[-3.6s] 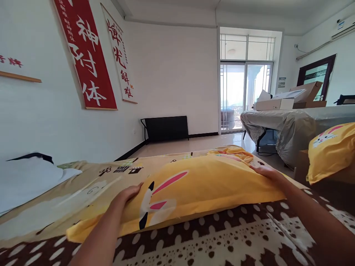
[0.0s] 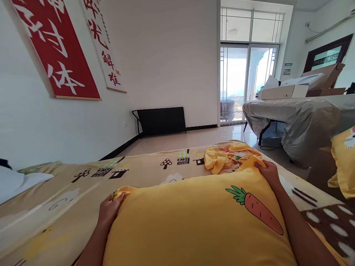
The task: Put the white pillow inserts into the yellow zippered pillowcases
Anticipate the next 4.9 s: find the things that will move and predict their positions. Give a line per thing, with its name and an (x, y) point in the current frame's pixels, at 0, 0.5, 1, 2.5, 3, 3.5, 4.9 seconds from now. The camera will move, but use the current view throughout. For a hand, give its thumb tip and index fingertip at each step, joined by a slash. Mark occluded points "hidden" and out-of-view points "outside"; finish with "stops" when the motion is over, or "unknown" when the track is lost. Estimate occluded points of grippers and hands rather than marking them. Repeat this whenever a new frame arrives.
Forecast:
yellow pillow with rabbit and carrot print: (197, 225) (197, 227) (198, 226) (198, 234) (197, 251) (204, 262) (205, 260)
right hand: (254, 162)/(254, 163) (263, 161)/(263, 161) (263, 159)/(265, 156) (246, 182)/(243, 182) (252, 175)/(251, 179) (198, 180)/(201, 178) (254, 180)/(252, 181)

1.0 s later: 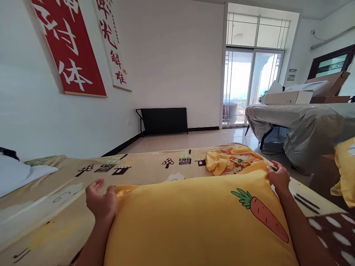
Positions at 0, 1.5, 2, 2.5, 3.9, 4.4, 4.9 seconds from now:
yellow pillow with rabbit and carrot print: (200, 225) (199, 235) (198, 250) (204, 262) (205, 261) (212, 253) (211, 263)
left hand: (113, 183)/(105, 177) (147, 197)/(153, 195) (134, 200)/(132, 207) (205, 183)/(201, 181) unknown
right hand: (266, 163)/(268, 160) (248, 185)/(245, 185) (254, 178)/(253, 182) (201, 180)/(204, 178) (257, 183)/(254, 184) (265, 177)/(261, 172) (223, 256)/(209, 224)

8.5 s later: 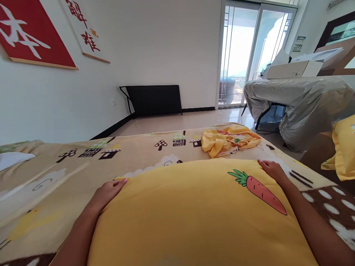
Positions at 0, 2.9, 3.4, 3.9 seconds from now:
yellow pillow with rabbit and carrot print: (197, 218) hidden hidden (279, 84)

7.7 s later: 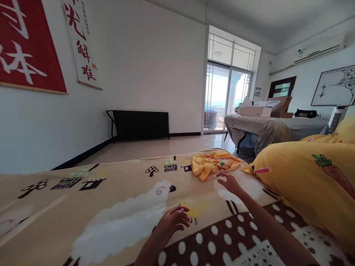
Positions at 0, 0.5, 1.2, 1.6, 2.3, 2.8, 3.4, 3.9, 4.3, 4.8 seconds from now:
empty yellow pillowcase: (216, 163) (212, 163) (188, 200) (184, 208) (180, 209) (171, 217) (180, 227) (177, 228) (166, 224) (147, 224)
left hand: (185, 209)/(187, 211) (160, 199)/(163, 200) (178, 226)/(182, 210) (160, 207)/(168, 200) (159, 210)/(168, 202) (131, 212)/(144, 189) (156, 215)/(160, 202) (125, 224)/(124, 227) (95, 204)/(89, 207) unknown
right hand: (220, 181)/(217, 179) (187, 170)/(185, 169) (182, 255)/(164, 256) (215, 182)/(212, 177) (192, 219)/(177, 209) (214, 186)/(206, 181) (197, 213)/(194, 197) (229, 204)/(221, 202) (222, 175)/(222, 178) (223, 183)/(217, 177)

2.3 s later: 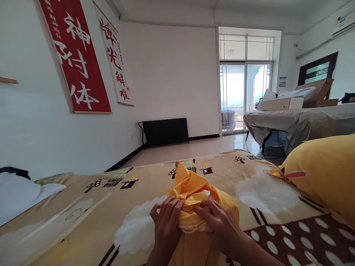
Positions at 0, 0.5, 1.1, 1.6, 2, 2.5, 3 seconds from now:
empty yellow pillowcase: (199, 211) (191, 217) (201, 229) (199, 229) (188, 224) (168, 223) (159, 236)
left hand: (176, 210)/(184, 203) (153, 210)/(164, 188) (175, 214)/(179, 202) (151, 220)/(151, 222) (127, 199)/(124, 202) unknown
right hand: (209, 223)/(193, 211) (232, 189)/(223, 184) (216, 217)/(213, 200) (252, 210)/(243, 208) (241, 178)/(242, 181) (242, 186)/(235, 180) (231, 183)/(232, 188)

